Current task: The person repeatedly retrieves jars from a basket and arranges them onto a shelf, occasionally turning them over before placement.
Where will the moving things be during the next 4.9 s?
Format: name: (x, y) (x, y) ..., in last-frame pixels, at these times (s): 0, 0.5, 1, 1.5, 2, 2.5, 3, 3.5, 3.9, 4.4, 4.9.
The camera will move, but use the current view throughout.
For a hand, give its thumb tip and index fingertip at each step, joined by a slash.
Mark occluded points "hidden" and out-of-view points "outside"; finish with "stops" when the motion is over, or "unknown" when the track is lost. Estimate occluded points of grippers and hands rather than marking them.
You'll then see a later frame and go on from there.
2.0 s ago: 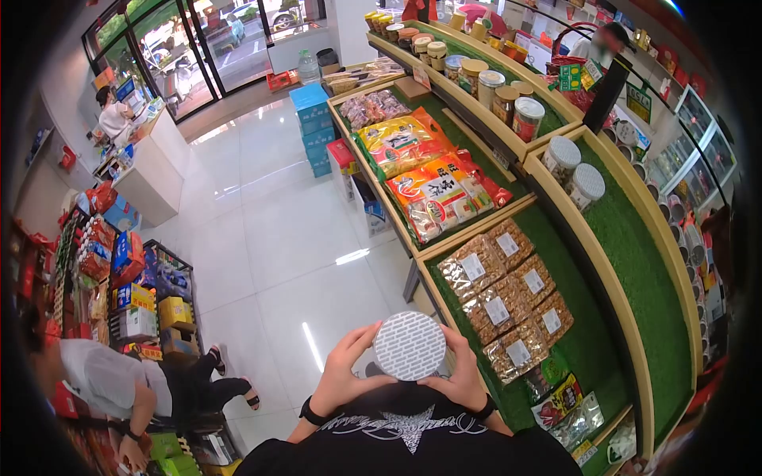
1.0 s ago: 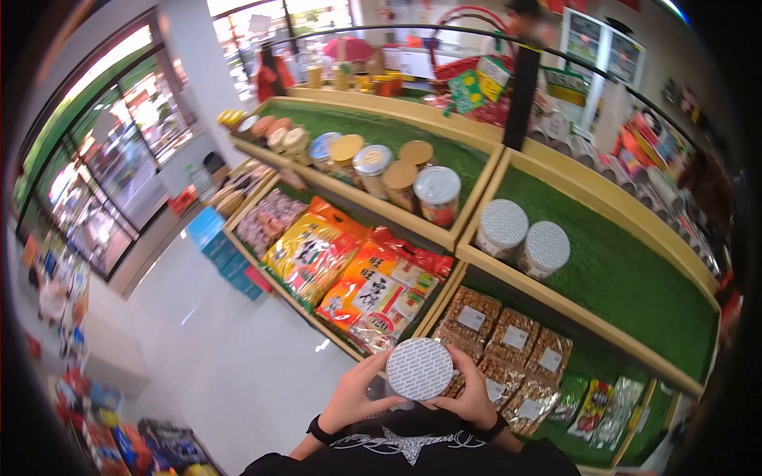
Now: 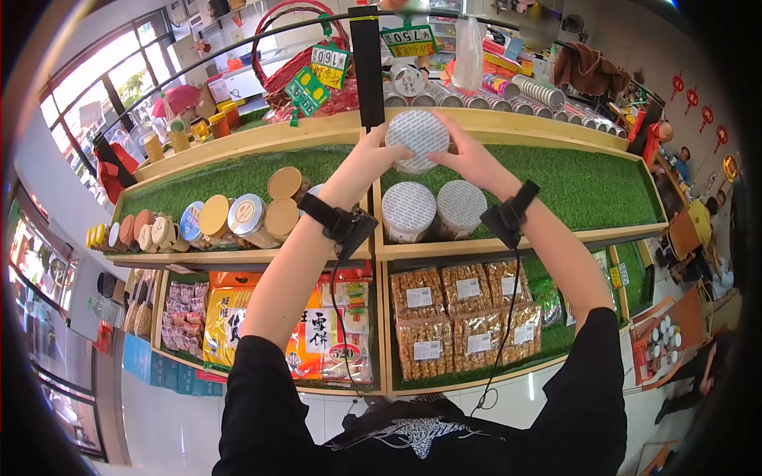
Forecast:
clear jar with patterned foil lid: (417, 142) (406, 163) stops
left hand: (413, 154)/(405, 126) (399, 147)/(400, 146) (394, 322)/(403, 259) (431, 396)/(449, 371) (561, 417)/(569, 399) (615, 420)/(621, 407) (657, 369)/(662, 361) (664, 351)/(666, 347) (683, 350)/(684, 343) (688, 359)/(688, 353) (699, 334)/(699, 329)
right hand: (428, 158)/(432, 112) (410, 179)/(419, 150) (497, 281)/(497, 250) (534, 439)/(544, 427) (592, 466)/(601, 460) outside (645, 446)/(649, 444) (660, 413)/(663, 412) (684, 402)/(686, 400) (681, 409)/(682, 408) (693, 389)/(694, 389)

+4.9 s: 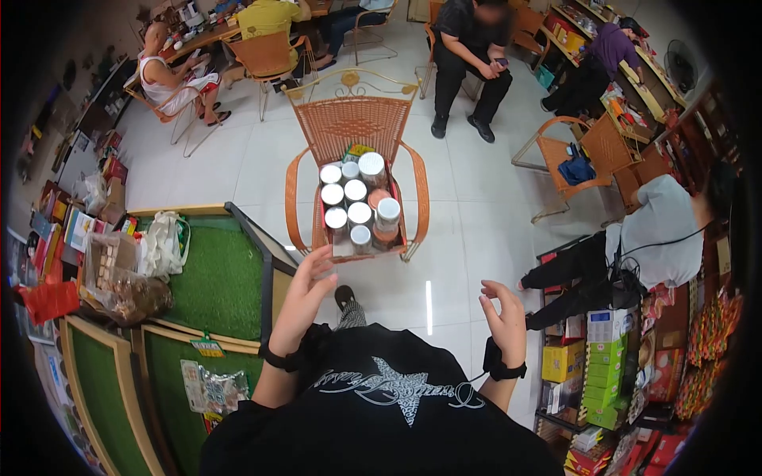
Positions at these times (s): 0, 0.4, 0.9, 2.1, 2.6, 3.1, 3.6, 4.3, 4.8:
clear jar with patterned foil lid: (371, 168) (371, 168) (371, 168) (337, 150) (322, 370) outside outside hidden hidden
left hand: (336, 281)/(330, 250) (286, 208)/(288, 189) (334, 164)/(337, 161) (346, 189)/(325, 166) (364, 359)/(308, 400) outside outside outside unknown
right hand: (481, 301)/(485, 286) (424, 217)/(428, 202) (399, 164)/(400, 160) (361, 167)/(356, 145) (376, 342)/(312, 328) outside outside outside unknown

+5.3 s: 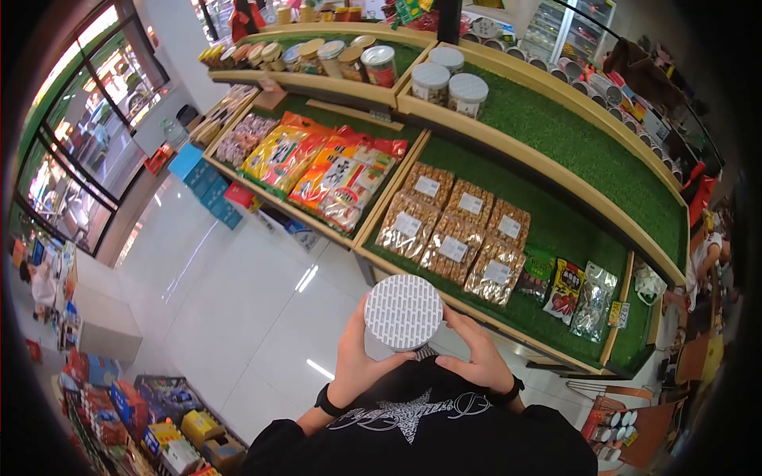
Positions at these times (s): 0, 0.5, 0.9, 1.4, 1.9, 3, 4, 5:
clear jar with patterned foil lid: (404, 313) (464, 171) (491, 138) (491, 30) (475, 61) (504, 95) hidden hidden
left hand: (410, 355)/(370, 296) (456, 237)/(424, 188) (472, 197)/(457, 142) (486, 44)/(489, 43) (452, 49)/(459, 42) (487, 283)/(510, 298) (559, 448)/(565, 455) (635, 423)/(638, 426)
right hand: (435, 363)/(443, 303) (479, 236)/(484, 191) (487, 200)/(507, 172) (506, 61)/(516, 51) (488, 82)/(498, 87) (538, 372)/(544, 367) outside outside/(615, 475)

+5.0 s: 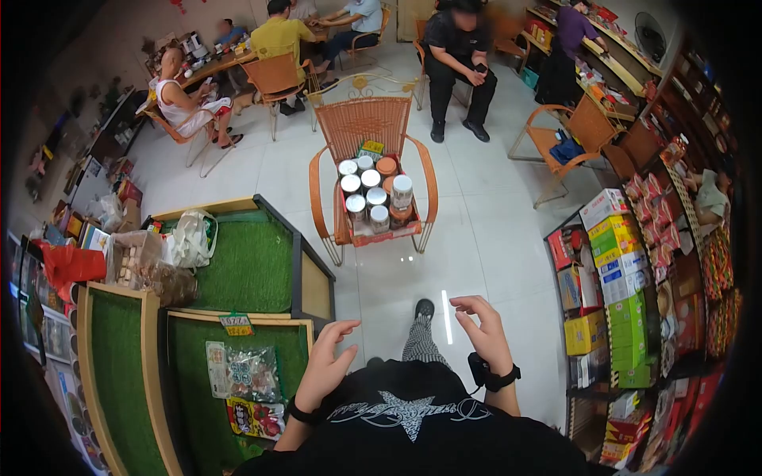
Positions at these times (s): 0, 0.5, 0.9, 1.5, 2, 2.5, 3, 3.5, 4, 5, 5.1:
clear jar with white lid: (402, 190) (402, 190) (402, 190) (402, 190) (402, 190) (403, 191) (407, 134) (405, 194) (485, 360) outside outside
left hand: (354, 350)/(357, 324) (407, 233)/(404, 207) (406, 202)/(399, 182) (384, 159)/(378, 145) (394, 210)/(381, 187) (401, 205)/(390, 187) (417, 148)/(392, 136) (433, 201)/(393, 210) (509, 343)/(477, 384) outside outside
right hand: (457, 315)/(454, 303) (495, 210)/(489, 201) (477, 192)/(472, 185) (428, 153)/(428, 142) (419, 207)/(416, 185) (415, 199)/(405, 182) (427, 145)/(399, 129) (439, 194)/(382, 185) (503, 333)/(451, 357) outside outside

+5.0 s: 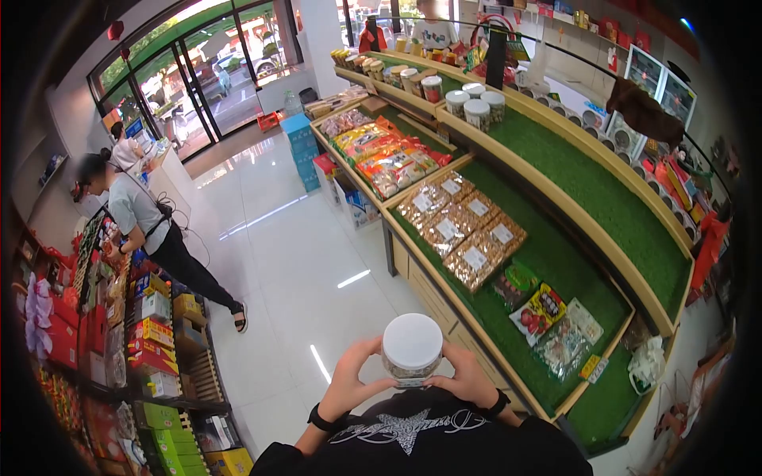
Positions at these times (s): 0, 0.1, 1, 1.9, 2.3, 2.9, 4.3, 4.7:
clear jar with white lid: (412, 349) (415, 329) (476, 178) (497, 118) (495, 119) (495, 119) hidden hidden
left hand: (398, 384)/(386, 338) (403, 366)/(390, 322) (458, 193)/(466, 164) (478, 132)/(486, 120) (462, 146)/(473, 141) (479, 276)/(496, 280) (565, 465)/(570, 472) outside
right hand: (420, 385)/(429, 330) (425, 366)/(432, 313) (469, 196)/(488, 188) (497, 127)/(511, 134) (493, 207)/(507, 209) (483, 361)/(494, 366) outside outside

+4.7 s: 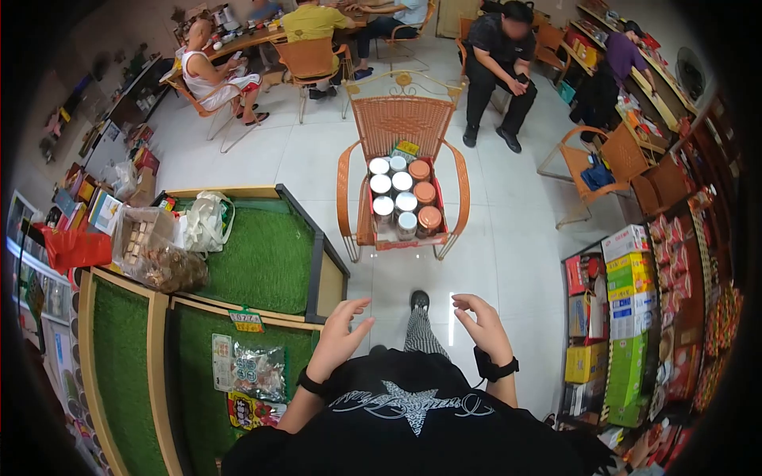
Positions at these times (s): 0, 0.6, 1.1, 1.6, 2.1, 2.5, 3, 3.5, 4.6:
clear jar with white lid: (406, 225) (406, 225) (406, 225) (406, 225) (407, 231) (407, 208) (414, 155) (436, 200) outside
left hand: (371, 322)/(369, 301) (421, 226)/(412, 211) (404, 220)/(399, 209) (395, 237)/(390, 225) (406, 244)/(396, 224) (404, 225)/(394, 201) (408, 172)/(393, 137) (457, 230)/(412, 195) outside
right hand: (456, 312)/(455, 299) (487, 216)/(483, 207) (447, 214)/(444, 210) (420, 237)/(423, 220) (410, 240)/(416, 220) (409, 220)/(415, 199) (422, 193)/(433, 142) (462, 231)/(450, 174) outside

